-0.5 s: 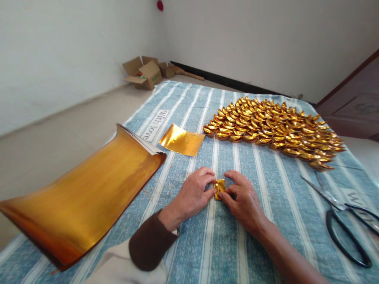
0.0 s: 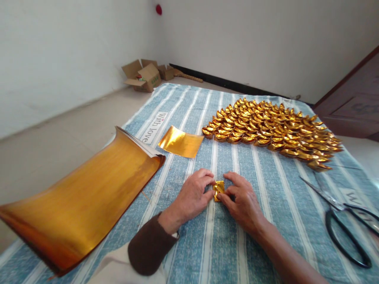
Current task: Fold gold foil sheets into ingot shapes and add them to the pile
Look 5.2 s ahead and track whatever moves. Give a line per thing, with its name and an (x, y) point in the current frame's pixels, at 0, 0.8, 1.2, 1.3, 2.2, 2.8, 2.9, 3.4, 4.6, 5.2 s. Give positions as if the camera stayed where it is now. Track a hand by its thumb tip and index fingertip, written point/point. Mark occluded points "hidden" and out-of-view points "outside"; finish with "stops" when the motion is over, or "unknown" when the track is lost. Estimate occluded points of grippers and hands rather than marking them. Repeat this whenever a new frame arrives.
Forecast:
left hand: (214, 192)/(218, 188) (214, 187)/(219, 187) (214, 187)/(218, 187) (213, 187)/(218, 187) (214, 187)/(218, 188) (212, 186)/(217, 188) (212, 186)/(217, 188) (211, 186)/(216, 184) (223, 186)/(218, 182) (224, 187)/(220, 183)

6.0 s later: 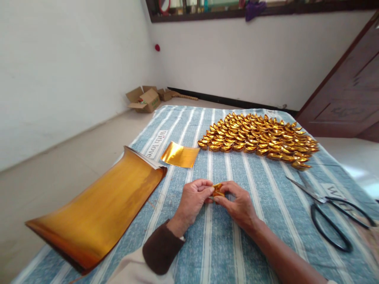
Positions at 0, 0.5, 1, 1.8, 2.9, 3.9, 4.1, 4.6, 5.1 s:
left hand: (217, 188)/(213, 186) (216, 184)/(211, 186) (217, 186)/(217, 188) (217, 187)/(220, 188) (215, 187)/(219, 187) (216, 187)/(221, 184) stops
right hand: (216, 196)/(218, 196) (218, 194)/(218, 187) (221, 192)/(219, 185) (219, 195)/(219, 182) (220, 196)/(216, 187) (221, 195)/(217, 193) (221, 195)/(218, 192) (222, 194)/(219, 193) (222, 195)/(221, 195)

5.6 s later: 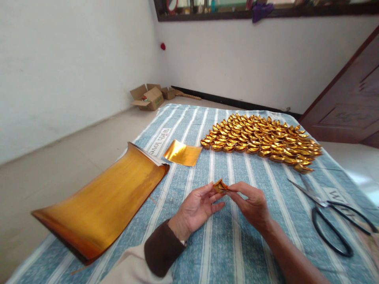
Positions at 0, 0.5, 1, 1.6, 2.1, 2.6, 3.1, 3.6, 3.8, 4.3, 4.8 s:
folded gold foil ingot: (220, 187) (223, 185) (221, 186) (220, 186) (220, 187) (218, 186) (219, 188) (219, 188) (222, 192) (225, 199) (225, 200)
left hand: (213, 184)/(219, 185) (220, 191)/(224, 184) (220, 190)/(221, 188) (220, 190)/(221, 188) (220, 190)/(221, 189) (216, 187)/(219, 184) (217, 188)/(220, 187) (218, 188)/(220, 186) (221, 190)/(221, 191) (226, 197)/(225, 198) (225, 197)/(224, 199)
right hand: (228, 192)/(225, 191) (228, 195)/(224, 185) (227, 196)/(221, 189) (227, 197)/(219, 190) (226, 196)/(219, 193) (226, 196)/(219, 188) (225, 197)/(218, 189) (225, 198)/(219, 193) (231, 190)/(229, 181) (229, 192)/(226, 192) (229, 192)/(226, 195)

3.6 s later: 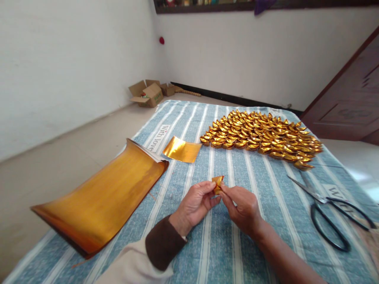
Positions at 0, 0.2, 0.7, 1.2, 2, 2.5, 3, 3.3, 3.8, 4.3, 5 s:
folded gold foil ingot: (218, 185) (221, 189) (224, 195) (224, 197) (225, 198) (219, 186) (216, 182) (216, 182) (218, 182) (222, 184) (223, 191)
left hand: (217, 185)/(219, 183) (220, 187)/(221, 187) (225, 193)/(224, 194) (224, 193)/(223, 196) (225, 193)/(229, 196) (217, 184)/(219, 182) (214, 181)/(216, 179) (214, 181)/(217, 180) (216, 182)/(218, 180) (217, 184)/(216, 178) (219, 186)/(222, 193)
right hand: (224, 194)/(218, 189) (230, 186)/(228, 178) (228, 189)/(225, 188) (228, 189)/(225, 191) (228, 191)/(226, 192) (227, 195)/(223, 181) (224, 192)/(218, 185) (224, 191)/(219, 187) (227, 190)/(220, 192) (232, 189)/(225, 192) (230, 191)/(230, 197)

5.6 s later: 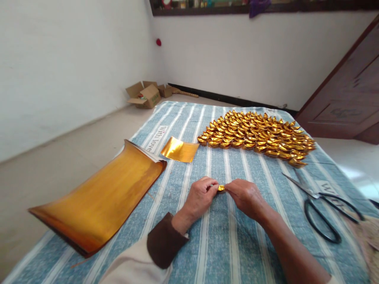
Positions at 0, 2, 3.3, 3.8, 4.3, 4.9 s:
folded gold foil ingot: (221, 188) (220, 183) (309, 148) (304, 147) (302, 149) (311, 157)
left hand: (218, 186)/(221, 190) (215, 183)/(217, 183) unknown

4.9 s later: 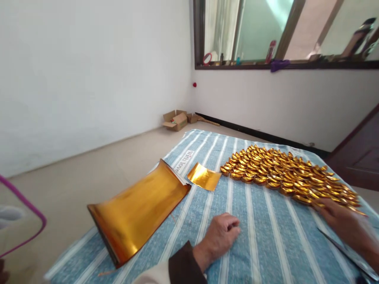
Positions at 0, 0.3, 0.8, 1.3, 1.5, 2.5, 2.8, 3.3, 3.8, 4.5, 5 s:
small gold foil sheet: (204, 177) (204, 177) (204, 180) (208, 185) (210, 186) (240, 208) (240, 207) (241, 209) (248, 211) (246, 216) (245, 219)
left hand: (237, 232)/(241, 237) (227, 214)/(233, 219) (216, 201)/(221, 202) (212, 196)/(216, 195) (209, 193)/(212, 190) (219, 200)/(217, 191) (219, 200)/(217, 193) (220, 203)/(218, 198) (229, 208)/(227, 203) (231, 227)/(234, 232) (229, 218)/(227, 215)
right hand: (317, 209)/(311, 205) (227, 194)/(222, 189) (213, 182)/(216, 177) unknown

